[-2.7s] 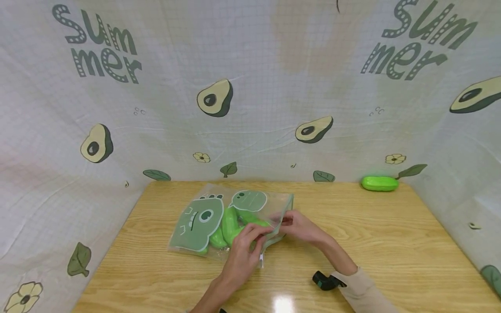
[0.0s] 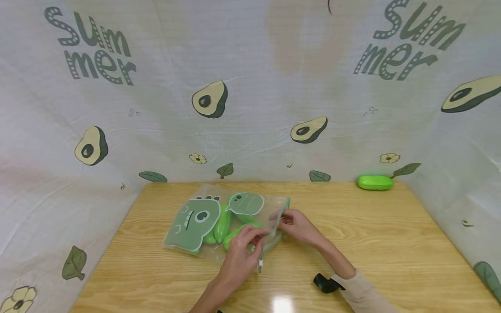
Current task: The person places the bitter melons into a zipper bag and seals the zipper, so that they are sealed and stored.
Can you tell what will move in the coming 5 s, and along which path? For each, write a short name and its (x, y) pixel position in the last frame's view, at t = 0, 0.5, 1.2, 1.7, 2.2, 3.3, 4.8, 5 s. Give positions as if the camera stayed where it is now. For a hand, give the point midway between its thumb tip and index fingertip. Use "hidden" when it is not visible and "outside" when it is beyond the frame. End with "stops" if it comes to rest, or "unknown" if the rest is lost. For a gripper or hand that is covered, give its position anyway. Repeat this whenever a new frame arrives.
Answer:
right hand: (274, 224) (284, 221) (298, 216) (307, 213) (317, 211) (342, 202) (379, 189) (382, 186)

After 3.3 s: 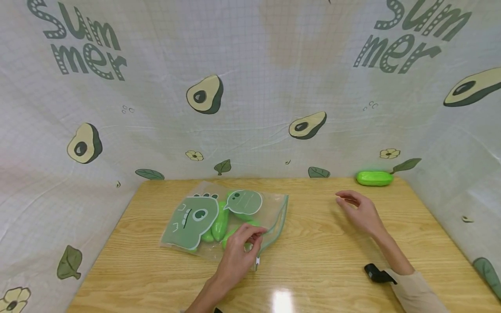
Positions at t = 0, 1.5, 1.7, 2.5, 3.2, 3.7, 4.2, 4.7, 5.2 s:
right hand: (341, 198) (379, 185) (382, 182) (394, 179) (399, 176) (397, 176) (395, 176) (391, 182) (388, 187)

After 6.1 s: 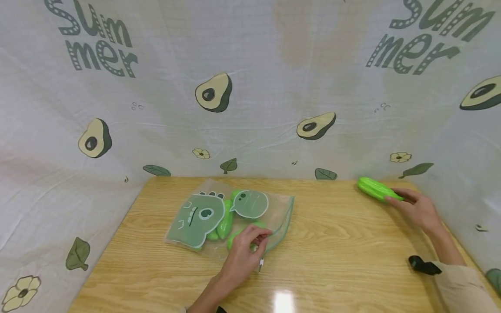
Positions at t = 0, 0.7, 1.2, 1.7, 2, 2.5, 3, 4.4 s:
green bitter melon: (379, 190) (373, 194) (369, 196) (363, 200) (357, 203) (350, 208) (345, 211) (316, 219)
right hand: (396, 196) (392, 200) (389, 203) (383, 208) (378, 211) (370, 215) (363, 218) (333, 225)

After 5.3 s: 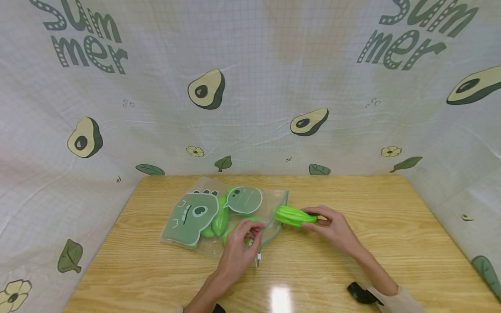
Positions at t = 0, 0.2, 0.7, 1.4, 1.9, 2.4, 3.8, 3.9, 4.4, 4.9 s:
green bitter melon: (294, 217) (290, 216) (281, 214) (273, 213) (271, 212) (264, 211) (254, 211) (254, 211) (250, 211) (248, 210)
right hand: (307, 221) (303, 221) (293, 219) (283, 217) (282, 218) (276, 216) (268, 214) stops

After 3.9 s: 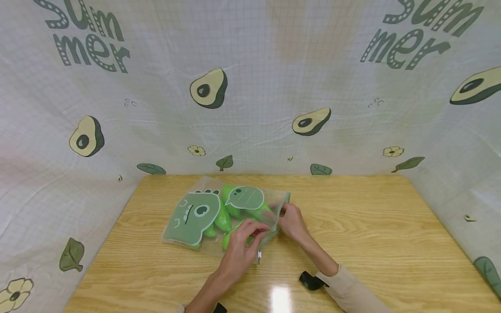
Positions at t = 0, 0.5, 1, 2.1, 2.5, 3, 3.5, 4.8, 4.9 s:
left hand: (269, 236) (269, 237) (271, 237) (276, 240) (276, 248) (272, 266) (272, 286) (279, 282) (279, 281)
right hand: (269, 214) (267, 215) (266, 214) (286, 218) (291, 224) (292, 238) (289, 256) (280, 274) (280, 273)

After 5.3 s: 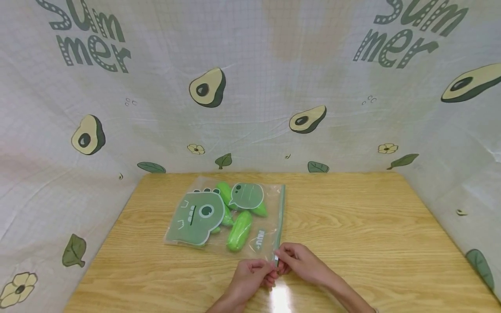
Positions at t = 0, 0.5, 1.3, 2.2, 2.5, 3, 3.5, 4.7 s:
right hand: (279, 263) (281, 254) (282, 242) (282, 231) (283, 227) (283, 222) (283, 216) (284, 202)

